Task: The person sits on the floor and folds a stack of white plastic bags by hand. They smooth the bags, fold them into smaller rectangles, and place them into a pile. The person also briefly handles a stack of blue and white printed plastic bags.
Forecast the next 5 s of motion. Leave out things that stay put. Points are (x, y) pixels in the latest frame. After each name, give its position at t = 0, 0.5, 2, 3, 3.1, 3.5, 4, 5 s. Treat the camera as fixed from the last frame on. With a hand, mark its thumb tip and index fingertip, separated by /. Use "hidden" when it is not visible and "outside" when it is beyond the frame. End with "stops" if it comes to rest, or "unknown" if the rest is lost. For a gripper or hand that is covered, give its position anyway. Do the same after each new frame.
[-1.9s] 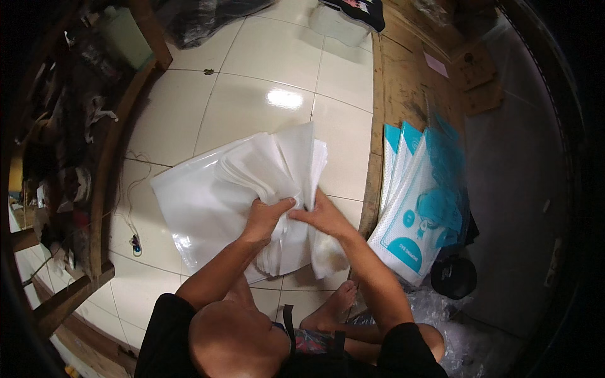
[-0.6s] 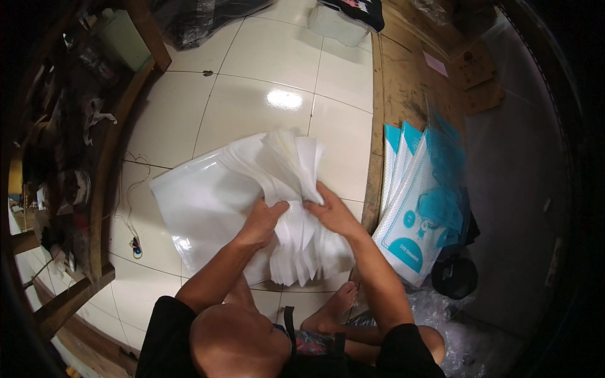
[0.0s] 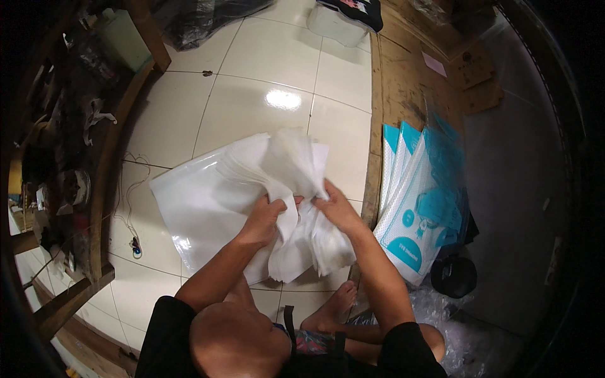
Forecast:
left hand: (289, 201)/(292, 191) (288, 199)/(291, 192) (289, 203)/(289, 195) (287, 200)/(287, 193) (292, 200)/(292, 192) (286, 202)/(280, 193) (283, 203)/(287, 194) (295, 200)/(294, 192)
right hand: (311, 201)/(310, 178) (295, 210)/(298, 180) (298, 206)/(300, 185) (297, 207)/(302, 181) (292, 212)/(298, 179) (309, 199)/(311, 179) (315, 195)/(316, 177) (296, 208)/(300, 180)

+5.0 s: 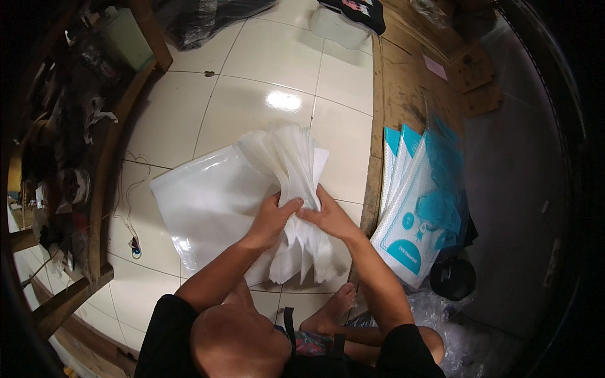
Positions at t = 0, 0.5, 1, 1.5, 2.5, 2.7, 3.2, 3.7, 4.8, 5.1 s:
right hand: (299, 210)/(303, 181) (296, 215)/(299, 183) (296, 211)/(303, 182) (305, 205)/(309, 181) (302, 206)/(304, 185) (312, 199)/(310, 184) (315, 198)/(314, 183) (309, 204)/(308, 182) (308, 205)/(311, 179) (301, 203)/(303, 183)

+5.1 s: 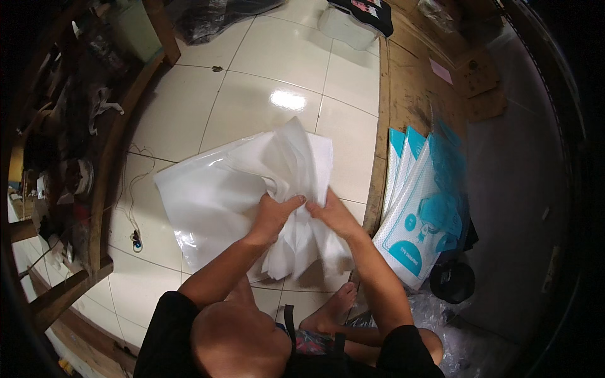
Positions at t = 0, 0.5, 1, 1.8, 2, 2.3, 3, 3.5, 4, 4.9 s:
left hand: (301, 196)/(296, 186) (294, 198)/(294, 191) (297, 198)/(296, 188) (303, 198)/(301, 190) (297, 196)/(294, 187) (302, 196)/(304, 189) (302, 200)/(306, 195) (302, 199)/(307, 193) (298, 197)/(307, 195) (304, 195)/(301, 190)
right hand: (306, 201)/(308, 181) (319, 196)/(317, 187) (318, 198)/(317, 181) (309, 207)/(315, 176) (326, 190)/(325, 178) (304, 205)/(310, 176) (319, 198)/(321, 177) (317, 201)/(316, 182) (317, 200)/(317, 182) (304, 204)/(309, 181)

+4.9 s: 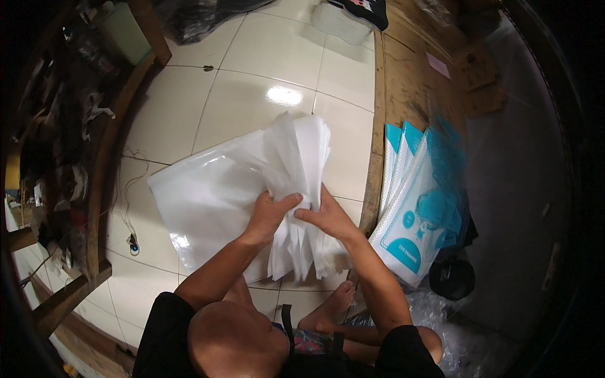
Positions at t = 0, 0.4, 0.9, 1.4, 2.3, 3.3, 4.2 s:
left hand: (298, 195)/(296, 189) (289, 195)/(292, 192) (273, 193)/(281, 191) (304, 196)/(305, 192) (291, 197)/(297, 193) (292, 194)/(294, 192) (315, 196)/(325, 197)
right hand: (299, 204)/(304, 180) (307, 201)/(310, 180) (317, 193)/(312, 185) (297, 209)/(300, 183) (304, 200)/(307, 183) (312, 195)/(312, 183) (317, 199)/(320, 175)

